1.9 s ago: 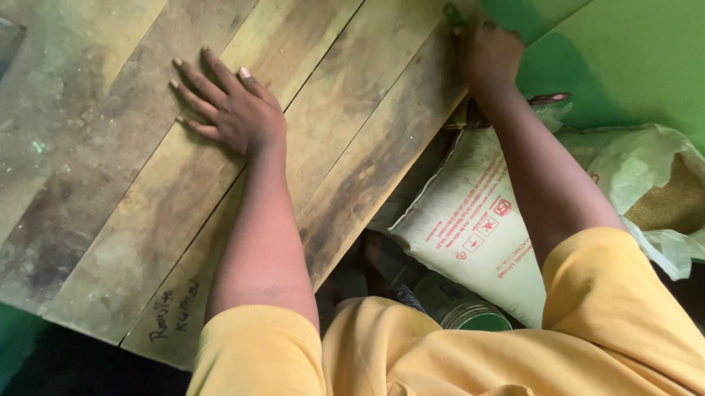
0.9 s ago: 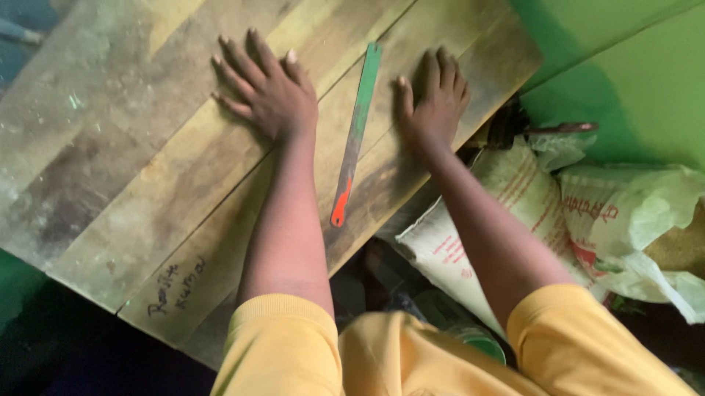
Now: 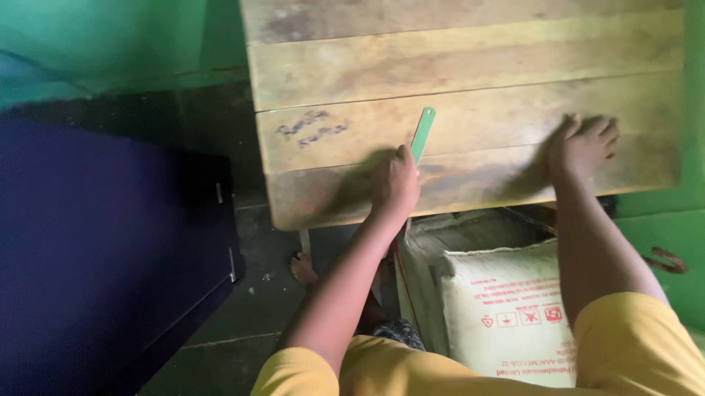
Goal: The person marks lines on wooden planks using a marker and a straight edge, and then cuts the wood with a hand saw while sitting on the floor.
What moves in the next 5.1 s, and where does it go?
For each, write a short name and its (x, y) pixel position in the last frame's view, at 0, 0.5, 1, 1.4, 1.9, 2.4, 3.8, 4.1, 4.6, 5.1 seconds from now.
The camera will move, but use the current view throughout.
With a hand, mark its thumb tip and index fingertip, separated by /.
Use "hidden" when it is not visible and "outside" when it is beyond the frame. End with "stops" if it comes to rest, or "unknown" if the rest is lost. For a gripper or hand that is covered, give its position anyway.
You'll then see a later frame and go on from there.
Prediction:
green and orange hacksaw blade: (405, 181) (334, 166) (274, 114) outside outside (268, 9) (254, 65) (267, 117) (271, 114) (269, 93)
left hand: (414, 164)/(409, 158) (329, 149)/(312, 133) (267, 89)/(261, 83) outside outside (267, 8)/(269, 3) (260, 57)/(259, 60) (273, 109)/(273, 112) (261, 100)/(262, 94) (261, 66)/(264, 64)
right hand: (574, 115)/(607, 114) (375, 14)/outside (364, 18)/outside (364, 16)/outside (364, 16)/outside (362, 15)/outside (361, 14)/outside (361, 11)/outside (358, 15)/outside (352, 17)/outside

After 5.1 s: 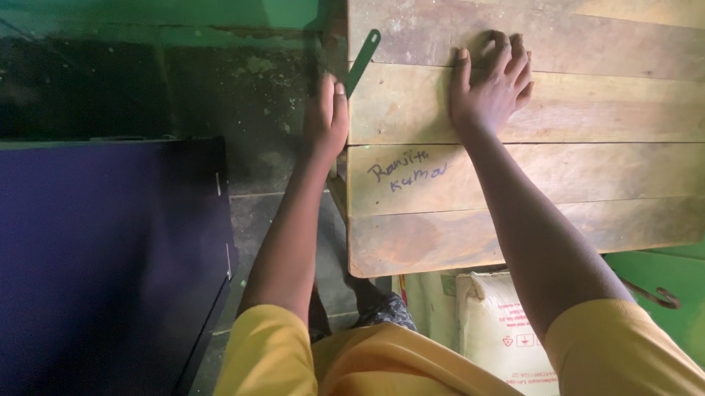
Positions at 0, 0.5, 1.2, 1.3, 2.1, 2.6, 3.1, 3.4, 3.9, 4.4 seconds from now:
green and orange hacksaw blade: (336, 112) (337, 112) (337, 119) (337, 116) (338, 137) (326, 88) (337, 103) (334, 139) (329, 91) (343, 135)
left hand: (340, 83)/(340, 78) (342, 88)/(340, 86) (342, 93)/(341, 91) (342, 95)/(340, 95) (339, 111)/(339, 113) (343, 74)/(339, 75) (350, 110)/(353, 97) (367, 150)/(373, 142) (381, 87)/(378, 84) (382, 144)/(380, 144)

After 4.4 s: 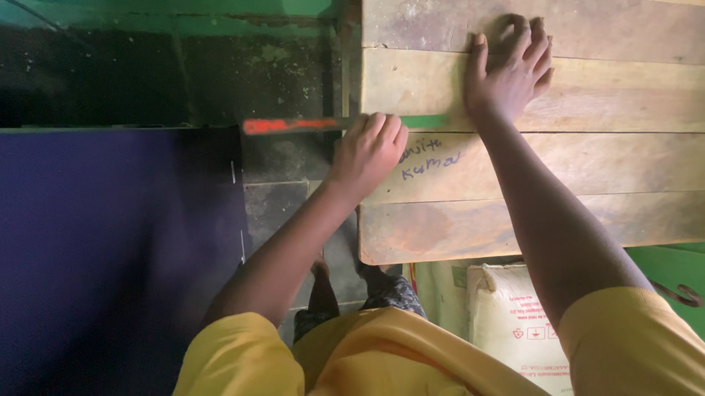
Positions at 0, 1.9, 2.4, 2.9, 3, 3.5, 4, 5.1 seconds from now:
green and orange hacksaw blade: (355, 123) (359, 41) (359, 64) (357, 96) (361, 107) (375, 167) (377, 254) (380, 249)
right hand: (479, 39)/(520, 14) (402, 62)/(387, 44) (386, 82)/(376, 61) (380, 115)/(377, 105) (381, 129)/(379, 118) (394, 190)/(391, 176) (397, 275)/(391, 260) (396, 264)/(394, 253)

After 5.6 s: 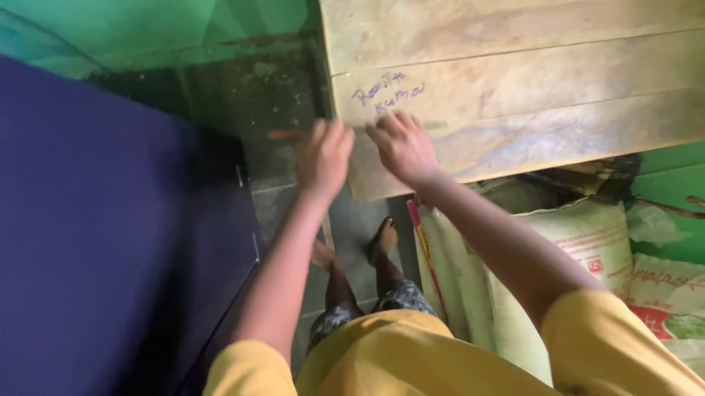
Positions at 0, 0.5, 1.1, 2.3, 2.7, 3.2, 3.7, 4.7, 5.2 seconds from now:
green and orange hacksaw blade: (358, 130) (350, 2) (360, 87) (350, 114) outside outside outside (354, 126) (362, 193)
left hand: (350, 135)/(345, 131) (343, 11)/(342, 7) (354, 94)/(352, 94) (338, 119)/(338, 119) outside outside outside (344, 135)/(345, 128) (354, 202)/(353, 190)
right hand: (383, 142)/(369, 133) (365, 17)/(365, 11) (381, 100)/(375, 92) (381, 131)/(372, 123) outside outside outside (375, 141)/(369, 134) (381, 207)/(377, 198)

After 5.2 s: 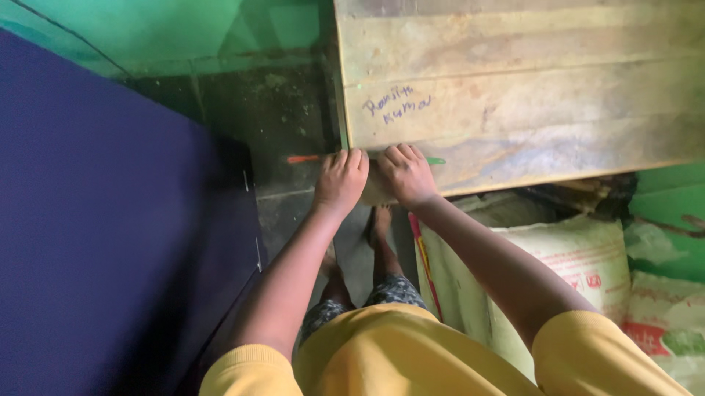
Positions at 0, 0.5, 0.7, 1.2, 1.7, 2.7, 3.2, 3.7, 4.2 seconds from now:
green and orange hacksaw blade: (367, 158) (370, 182) (371, 193) (366, 169) (376, 169) (363, 177) (430, 99) (443, 97) (443, 98)
left hand: (359, 167)/(359, 156) (363, 190)/(363, 181) (361, 197)/(362, 192) (359, 174)/(359, 174) (367, 171)/(366, 170) (358, 170)/(357, 174) (346, 123)/(325, 104) (335, 104)/(330, 125) (350, 139)/(332, 124)
right hand: (384, 171)/(381, 163) (391, 198)/(386, 191) (393, 203)/(388, 197) (388, 179)/(384, 174) (396, 176)/(390, 171) (386, 186)/(383, 184) (440, 119)/(439, 114) (448, 117)/(454, 109) (450, 117)/(455, 108)

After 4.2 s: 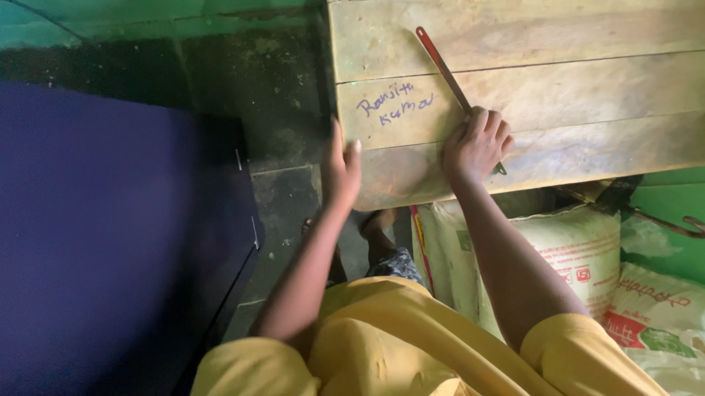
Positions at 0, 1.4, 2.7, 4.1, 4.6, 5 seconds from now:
left hand: (355, 141)/(336, 122) (344, 131)/(336, 123) (352, 185)/(352, 186) (344, 127)/(341, 112) (338, 88)/(337, 86) (329, 29)/(327, 62)

